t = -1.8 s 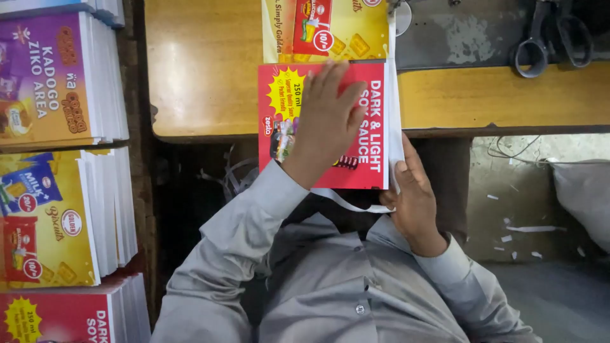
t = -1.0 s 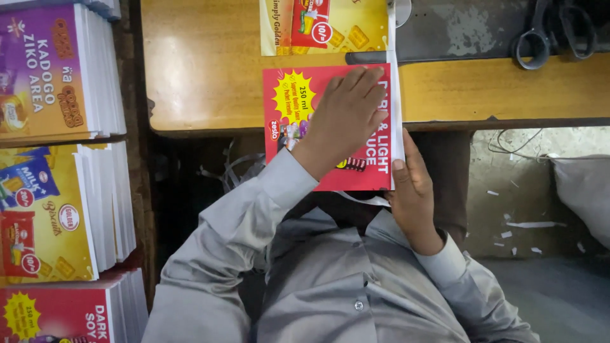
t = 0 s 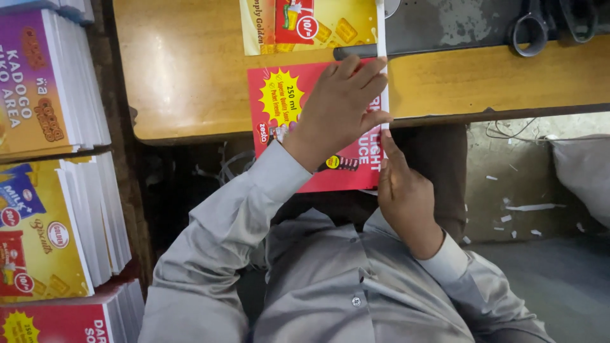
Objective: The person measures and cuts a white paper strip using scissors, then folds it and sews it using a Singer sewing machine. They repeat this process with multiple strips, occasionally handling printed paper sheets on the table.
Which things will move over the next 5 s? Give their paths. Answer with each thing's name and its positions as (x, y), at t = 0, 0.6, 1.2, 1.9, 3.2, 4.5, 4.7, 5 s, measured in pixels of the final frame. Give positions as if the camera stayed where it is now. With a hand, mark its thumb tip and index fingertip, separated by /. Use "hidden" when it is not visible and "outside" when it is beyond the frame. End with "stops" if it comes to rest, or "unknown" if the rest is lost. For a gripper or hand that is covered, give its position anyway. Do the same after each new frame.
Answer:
red soy sauce printed sheet: (318, 127) (320, 109) (315, 85) (320, 62) (304, 61) (307, 29) (305, 14) outside
white paper strip: (385, 110) (388, 95) (385, 88) (396, 106) (383, 108) (384, 80) (383, 71) (382, 64)
left hand: (391, 113)/(382, 83) (396, 100)/(386, 65) (388, 78)/(379, 44) (402, 55)/(394, 19) (387, 83)/(377, 59) (379, 88)/(382, 65) (369, 87)/(377, 80) (363, 67)/(376, 63)
right hand: (386, 164)/(387, 134) (387, 150)/(384, 118) (387, 130)/(390, 101) (384, 131)/(396, 96) (391, 157)/(384, 124) (389, 131)/(387, 97) (391, 117)/(386, 89) (389, 97)/(384, 66)

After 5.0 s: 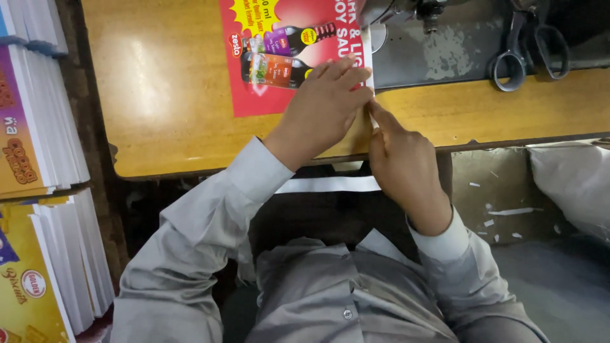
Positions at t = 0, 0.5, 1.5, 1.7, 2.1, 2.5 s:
red soy sauce printed sheet: (295, 43) (293, 42) (298, 84) stops
white paper strip: (372, 100) (376, 103) (364, 171) (372, 155) (396, 180) (395, 182)
left hand: (353, 102)/(365, 98) (354, 86)/(363, 82) (350, 149)/(377, 159) (382, 190)/(377, 195) (379, 272)/(371, 272) (263, 269)/(251, 268)
right hand: (380, 134)/(373, 102) (386, 117)/(372, 86) (374, 283)/(347, 284) (373, 216)/(360, 199) (390, 212)/(378, 219) (395, 231)/(378, 225)

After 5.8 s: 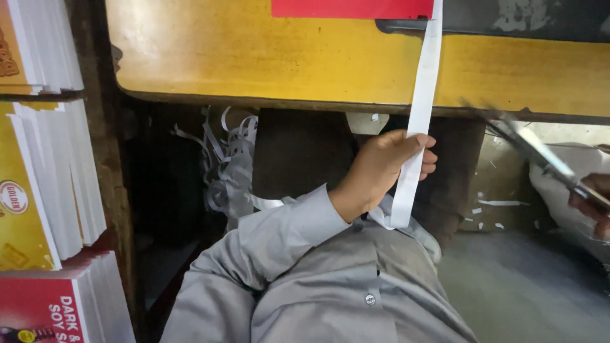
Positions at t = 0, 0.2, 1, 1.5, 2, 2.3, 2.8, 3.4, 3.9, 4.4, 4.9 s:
white paper strip: (419, 114) (420, 113) (419, 104) (415, 107) (409, 109) (409, 111) (447, 44) stops
long white paper strip: hidden hidden hidden hidden hidden hidden (388, 184) (357, 237) (518, 167) (506, 130) (491, 132)
large black-handled scissors: (558, 170) (556, 179) (501, 145) (500, 147) (493, 144) (481, 143) (537, 160) outside outside stops
left hand: (424, 137)/(432, 143) (425, 136)/(432, 143) (421, 138)/(429, 142) (418, 138)/(424, 142) (408, 139)/(418, 141) (409, 140)/(419, 142) (413, 137)/(417, 141) (536, 85)/(547, 44) outside (331, 137)/(342, 121) (239, 130)/(251, 127)
right hand: (588, 238)/(568, 205) (579, 232)/(570, 203) (517, 188)/(515, 160) (508, 186)/(525, 168) (501, 183)/(519, 168) (486, 181)/(505, 165) (545, 198)/(551, 185) (596, 54)/outside (508, 117)/(459, 104) outside outside

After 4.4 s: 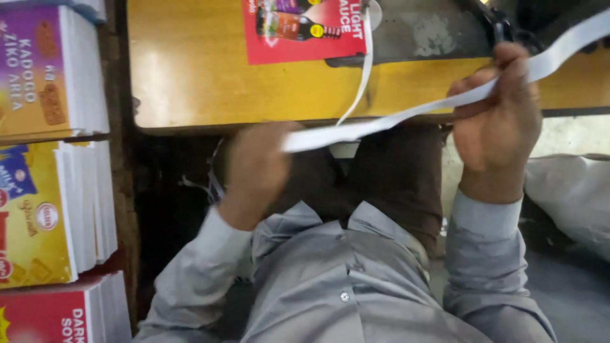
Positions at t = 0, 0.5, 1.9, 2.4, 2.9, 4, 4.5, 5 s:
red soy sauce printed sheet: (305, 27) (305, 27) (305, 27) (305, 27) (305, 27) (305, 27) (305, 27) (300, 14)
long white paper strip: (400, 117) (400, 125) (387, 116) (373, 124) (408, 180) (338, 204) stops
left hand: (285, 144)/(295, 133) (219, 150)/(229, 147) (190, 137)/(175, 146) (167, 113)/(156, 148) (188, 181)/(175, 202) (239, 171)/(233, 168) (329, 79)/(323, 84) (345, 57)/(379, 34)
right hand: (521, 68)/(498, 55) (605, 78)/(602, 55) unknown

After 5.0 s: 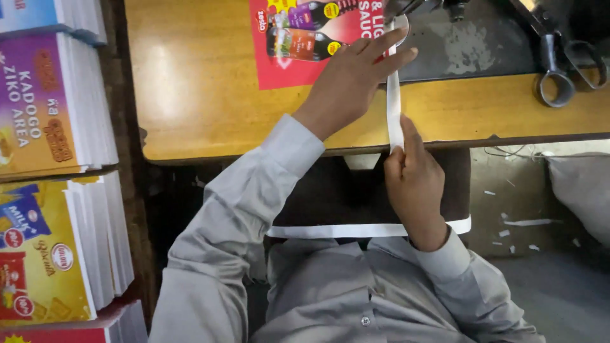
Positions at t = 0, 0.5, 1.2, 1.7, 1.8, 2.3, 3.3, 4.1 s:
red soy sauce printed sheet: (317, 33) (318, 48) (319, 53) (318, 47) (317, 45) (313, 41) (298, 53) (308, 26)
white paper strip: (394, 100) (390, 105) (389, 102) (391, 95) (391, 94) (388, 78) (385, 91) (388, 62)
left hand: (367, 77)/(409, 53) (389, 80)/(390, 75) (396, 122)/(390, 94) (395, 122)/(390, 88) (394, 118)/(388, 85) (392, 104)/(386, 73) (396, 111)/(389, 84) (386, 99)/(383, 84)
right hand: (404, 150)/(405, 121) (408, 152)/(399, 125) (397, 156)/(395, 135) (399, 149)/(391, 140) (401, 145)/(393, 139) (396, 134)/(395, 121) (396, 144)/(392, 132) (405, 141)/(391, 108)

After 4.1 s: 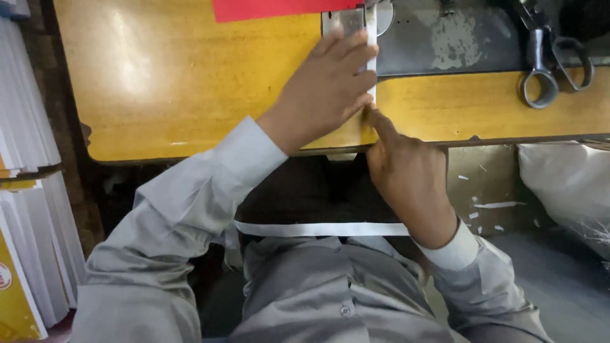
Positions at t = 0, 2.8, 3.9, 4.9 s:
red soy sauce printed sheet: (281, 8) hidden hidden outside
white paper strip: (372, 59) (376, 19) hidden hidden
long white paper strip: (329, 230) (329, 230) (329, 230) (392, 185)
left hand: (369, 95)/(366, 80) (355, 45)/(351, 52) (361, 50)/(358, 50) (414, 167)/(428, 172)
right hand: (387, 143)/(374, 107) outside (456, 212)/(448, 245) (430, 250)/(415, 250)

